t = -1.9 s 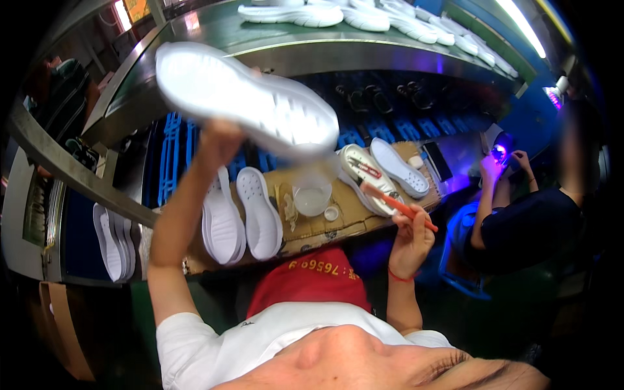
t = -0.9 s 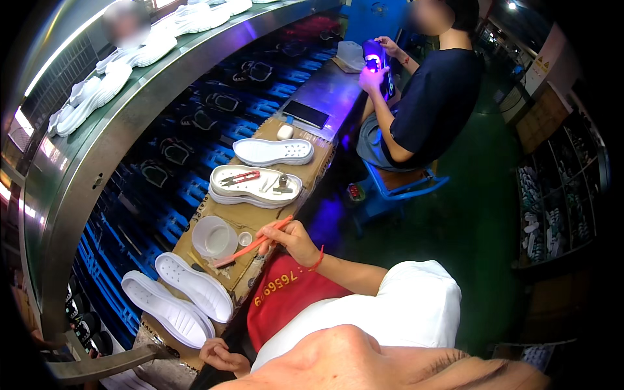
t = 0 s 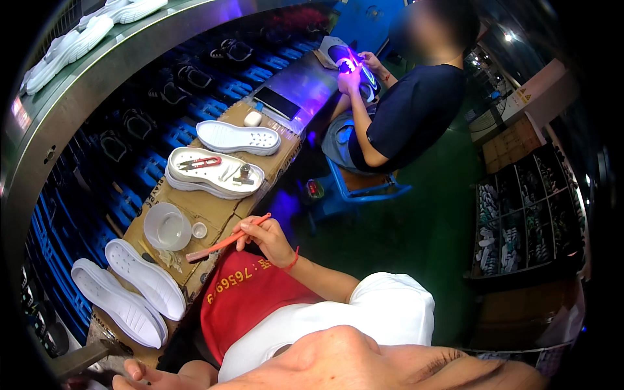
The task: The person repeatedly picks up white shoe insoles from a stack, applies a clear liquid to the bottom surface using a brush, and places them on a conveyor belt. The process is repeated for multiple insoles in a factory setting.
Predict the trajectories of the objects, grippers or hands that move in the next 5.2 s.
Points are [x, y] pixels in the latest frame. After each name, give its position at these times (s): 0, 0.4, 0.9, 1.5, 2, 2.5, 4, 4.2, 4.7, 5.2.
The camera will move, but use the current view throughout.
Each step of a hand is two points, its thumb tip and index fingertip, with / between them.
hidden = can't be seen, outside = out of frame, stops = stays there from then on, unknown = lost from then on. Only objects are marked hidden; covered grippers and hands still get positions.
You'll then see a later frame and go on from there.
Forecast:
orange-handled brush: [231, 239] [229, 240] [225, 241] [226, 243] [224, 244] [224, 247] stops
right hand: [245, 224]/[234, 231] [243, 226]/[233, 233] [239, 225]/[229, 233] [239, 227]/[229, 235] [237, 229]/[228, 236] [236, 230]/[228, 238] [233, 232]/[223, 240] stops

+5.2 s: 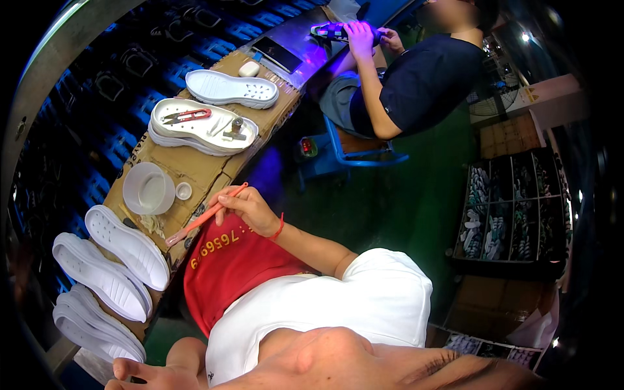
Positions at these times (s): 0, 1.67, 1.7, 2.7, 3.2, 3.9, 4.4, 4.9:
orange-handled brush: [208, 214] [209, 214] [210, 213] [205, 211] [176, 171] [159, 160] [153, 169] [166, 145]
white shoe sole: [93, 331] [93, 331] [93, 331] [93, 331] [93, 331] [101, 339] [85, 297] [138, 274]
right hand: [222, 196]/[210, 206] [223, 196]/[211, 205] [223, 196]/[211, 205] [221, 193]/[209, 201] [190, 152]/[183, 158] [163, 145]/[162, 147] [149, 164]/[155, 160] [171, 120]/[165, 135]

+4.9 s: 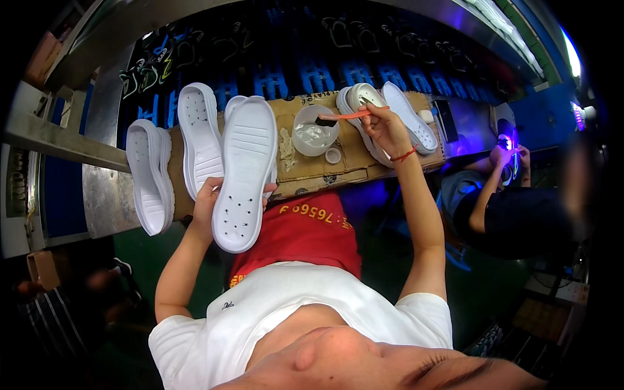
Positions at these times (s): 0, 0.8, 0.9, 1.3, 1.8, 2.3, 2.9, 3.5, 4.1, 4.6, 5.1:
orange-handled brush: [351, 115] [327, 82] [332, 94] [321, 165] [317, 154] [299, 116] [283, 187] [413, 143] [355, 139] [326, 117] [347, 112]
white shoe sole: [245, 174] [262, 176] [263, 171] [243, 141] [230, 182] [226, 174] [232, 172] outside hidden hidden hidden
white shoe sole: [148, 177] [148, 177] [148, 177] [148, 177] [148, 177] [148, 177] [148, 177] [148, 177] [145, 181] [180, 166] [254, 163]
left hand: [222, 177]/[260, 173] [237, 175]/[280, 183] [239, 172]/[282, 176] [241, 165]/[254, 145] [263, 187]/[240, 139] [260, 185]/[234, 142] [263, 187]/[235, 136] outside [143, 163]/[157, 158] [150, 163]/[153, 146] [228, 171]/[264, 168]
right hand: [369, 104]/[356, 108] [333, 78]/[327, 80] [346, 89]/[338, 89] [336, 160]/[327, 158] [333, 144]/[322, 148] [315, 111]/[306, 109] [304, 176]/[292, 178] [436, 164]/[417, 147] [375, 136]/[365, 136] [331, 112]/[334, 114] [367, 101]/[355, 105]

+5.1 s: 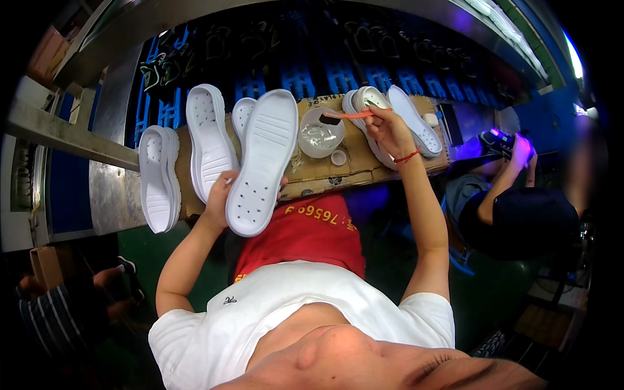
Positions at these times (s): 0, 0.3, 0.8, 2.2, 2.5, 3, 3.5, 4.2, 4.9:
orange-handled brush: [353, 115] [332, 95] [351, 94] [340, 124] [321, 157] [340, 121] [354, 125] [321, 131] [292, 193]
white shoe sole: [261, 163] [273, 176] [280, 164] [233, 167] [245, 170] [199, 167] [222, 159] [254, 161] [250, 166]
left hand: [236, 170]/[271, 168] [243, 181]/[282, 184] [248, 172]/[294, 169] [268, 175]/[248, 137] [267, 177]/[249, 131] [222, 176]/[206, 152] [233, 179]/[223, 149] [271, 186]/[266, 155] [281, 181]/[265, 134]
right hand: [372, 105]/[361, 108] [339, 90]/[331, 95] [362, 94]/[355, 91] [353, 122]/[345, 118] [339, 154]/[326, 155] [344, 115]/[344, 117] [364, 114]/[356, 118] [343, 124]/[330, 125] [319, 181]/[305, 180]

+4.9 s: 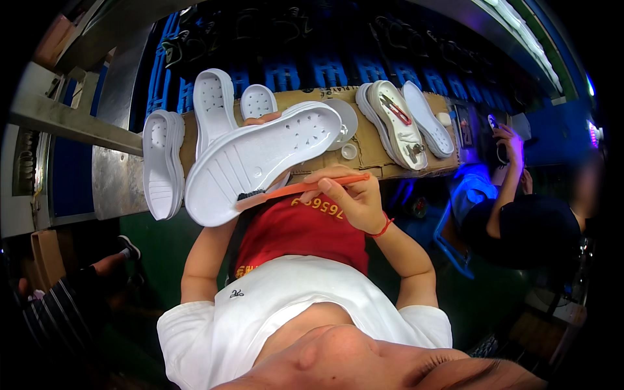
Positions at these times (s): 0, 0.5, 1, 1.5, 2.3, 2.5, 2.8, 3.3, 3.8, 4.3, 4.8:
orange-handled brush: [301, 187] [393, 150] [387, 157] [346, 111] [346, 93] [314, 101] [362, 77] [348, 161] [343, 128] [369, 134] [259, 140]
white shoe sole: [259, 159] [278, 79] hidden hidden hidden hidden hidden hidden hidden hidden hidden
white shoe sole: [215, 107] [215, 107] [215, 107] [218, 121] [270, 163] [278, 169] [281, 160] [261, 124] [259, 145] [248, 159] [239, 161]
left hand: [290, 173]/[275, 123] [312, 120]/[316, 54] [236, 72]/[283, 59] [192, 123]/[224, 93] [234, 173]/[275, 171] [237, 173]/[280, 178] [242, 167]/[289, 169] [249, 159]/[265, 130] [275, 176]/[270, 135] [290, 173]/[272, 126] [284, 174]/[267, 125]
right hand: [330, 176]/[315, 173] [424, 163]/[406, 150] [409, 159]/[397, 153] [350, 105]/[352, 108] [367, 81]/[354, 86] [325, 99]/[317, 98] [370, 77]/[362, 76] [355, 160]/[345, 156] [353, 132]/[343, 127] [384, 133]/[375, 129] [283, 138]/[268, 133]

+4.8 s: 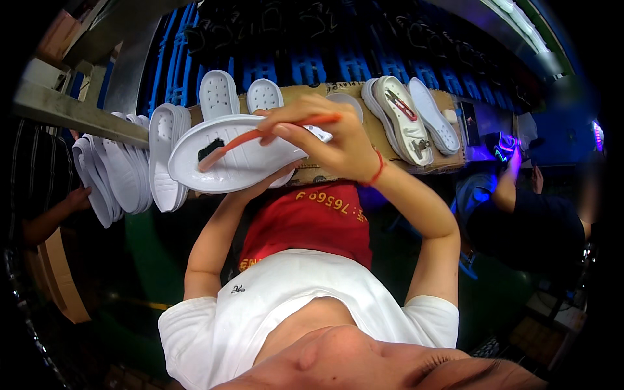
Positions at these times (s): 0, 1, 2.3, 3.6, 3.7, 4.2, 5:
orange-handled brush: [263, 132] [314, 167] [349, 104] [375, 108] [377, 101] [291, 120] [351, 154]
white shoe sole: [244, 153] [273, 136] hidden hidden hidden hidden hidden
white shoe sole: [218, 99] [218, 99] [207, 137] [248, 127] [260, 141] [280, 167] [265, 118]
left hand: [289, 166]/[272, 118] [287, 161]/[290, 104] [208, 111]/[229, 108] [229, 147]/[258, 133] [233, 150]/[267, 145] [249, 158]/[291, 166] [261, 155]/[275, 125]
right hand: [286, 129]/[272, 125] [352, 157]/[334, 154] [351, 99]/[356, 103] [389, 96]/[380, 103] [393, 90]/[380, 96] [302, 115]/[294, 113] [364, 148]/[355, 147]

